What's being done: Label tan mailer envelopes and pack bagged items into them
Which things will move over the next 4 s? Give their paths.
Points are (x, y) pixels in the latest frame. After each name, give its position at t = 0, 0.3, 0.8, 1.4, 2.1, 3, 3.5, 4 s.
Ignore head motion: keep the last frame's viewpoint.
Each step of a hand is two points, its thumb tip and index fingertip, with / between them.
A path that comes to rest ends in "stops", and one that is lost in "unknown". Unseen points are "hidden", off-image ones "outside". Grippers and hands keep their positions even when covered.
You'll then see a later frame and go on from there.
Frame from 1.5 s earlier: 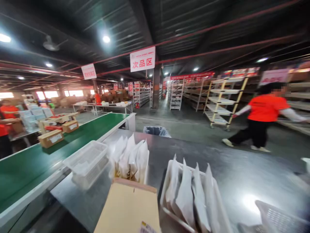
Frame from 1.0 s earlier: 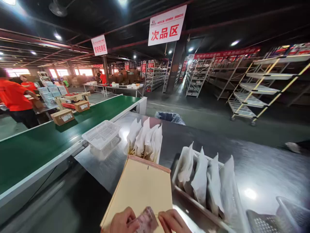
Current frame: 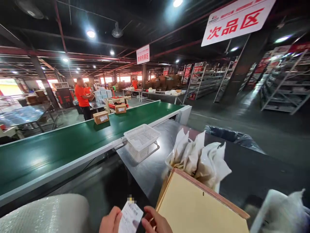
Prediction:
strip of white shipping labels: (130, 218) (135, 223) (130, 223) (128, 211) (145, 225) (159, 219) outside outside
right hand: (142, 218)/(143, 215) (139, 211)/(147, 221) (136, 208)/(135, 217) (137, 211)/(134, 218) (164, 207)/(160, 199) (169, 224)/(168, 220) outside outside

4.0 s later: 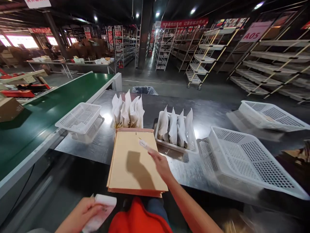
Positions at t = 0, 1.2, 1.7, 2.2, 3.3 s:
strip of white shipping labels: (99, 211) hidden hidden (165, 179) (159, 208)
tan mailer envelope: (136, 161) (143, 163) (259, 148) (245, 160) (245, 160)
white shipping label: (144, 144) (139, 166) (252, 153) (238, 162) (238, 162)
right hand: (150, 154)/(145, 152) (143, 189)/(137, 179) (274, 181)/(257, 171) (209, 178)/(198, 168) (171, 173)/(173, 183)

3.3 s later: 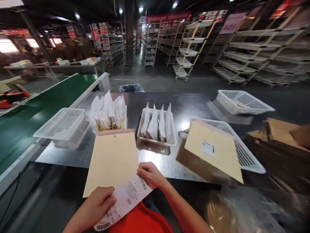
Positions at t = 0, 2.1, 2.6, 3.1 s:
strip of white shipping labels: (124, 202) hidden hidden (100, 198)

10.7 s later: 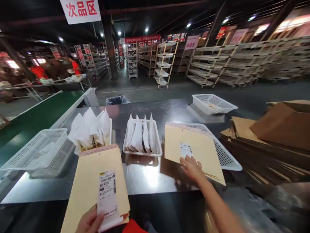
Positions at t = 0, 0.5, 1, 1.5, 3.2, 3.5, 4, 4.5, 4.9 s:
strip of white shipping labels: (100, 208) (105, 213) outside outside (91, 209) (70, 209) outside outside outside
white shipping label: hidden hidden (101, 209) (101, 185) (190, 152) stops
right hand: (182, 162)/(178, 159) (105, 193)/(105, 194) (99, 179)/(100, 181) (103, 172)/(102, 165) (165, 168)/(162, 161) (94, 215)/(93, 217) (70, 228)/(70, 230) (75, 230)/(80, 215) (81, 229)/(84, 228)

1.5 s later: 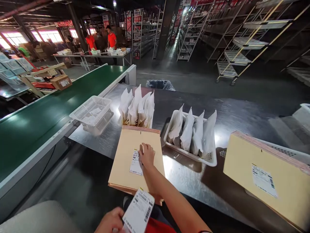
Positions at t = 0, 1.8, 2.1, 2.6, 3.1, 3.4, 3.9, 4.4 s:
strip of white shipping labels: (137, 212) (159, 193) (135, 179) (114, 195) (123, 206) (131, 221) (134, 207) (105, 201)
white shipping label: (137, 162) (276, 186) stops
left hand: (128, 230)/outside (148, 189)/(146, 183) (128, 163)/(128, 165) (103, 167)/(108, 173) (124, 192)/(117, 168) (135, 196)/(126, 208) (137, 211)/(133, 219) (123, 195)/(125, 200)
right hand: (141, 152)/(141, 146) (231, 187)/(224, 177) (153, 196)/(148, 194) (130, 193)/(127, 192) (133, 196)/(133, 184) (137, 197)/(137, 197) (139, 153)/(138, 154) (134, 163)/(136, 151)

